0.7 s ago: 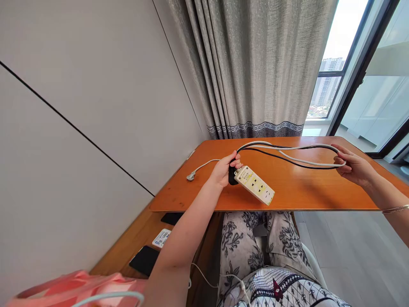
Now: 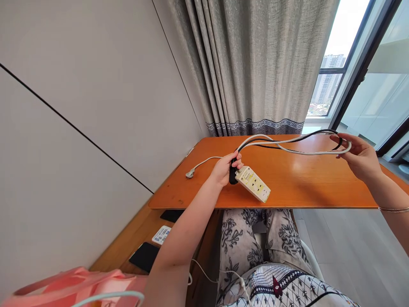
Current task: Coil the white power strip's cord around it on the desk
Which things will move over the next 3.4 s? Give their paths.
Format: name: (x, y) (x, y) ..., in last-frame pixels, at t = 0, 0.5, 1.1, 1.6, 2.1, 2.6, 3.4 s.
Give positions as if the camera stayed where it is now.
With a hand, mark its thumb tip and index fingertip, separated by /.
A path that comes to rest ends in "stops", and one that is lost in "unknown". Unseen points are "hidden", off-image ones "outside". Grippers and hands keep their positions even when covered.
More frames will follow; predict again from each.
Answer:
yellowed white power strip with black and white cords: (253, 183) (253, 186) (251, 186) (260, 173) (273, 211) (274, 202) (265, 186)
left hand: (237, 149)/(236, 159) (238, 152)/(239, 159) (237, 151)/(236, 158) (252, 146)/(256, 156) (235, 150)/(263, 171) (276, 178)/(271, 174) (262, 158)/(258, 164)
right hand: (334, 153)/(336, 137) (352, 151)/(347, 136) (330, 158)/(325, 156) (292, 192)/(306, 203) (247, 140)/(256, 151) (271, 151)/(272, 150) (272, 155)/(270, 162)

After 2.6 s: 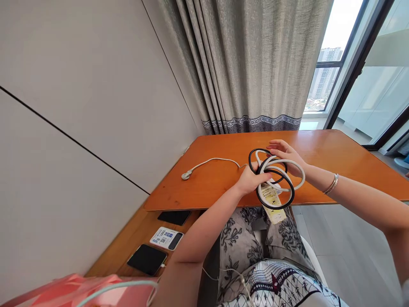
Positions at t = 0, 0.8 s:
yellowed white power strip with black and white cords: (272, 201) (262, 185)
left hand: (273, 176)/(268, 173) (259, 156)/(255, 162)
right hand: (268, 149)/(268, 148) (269, 154)/(266, 160)

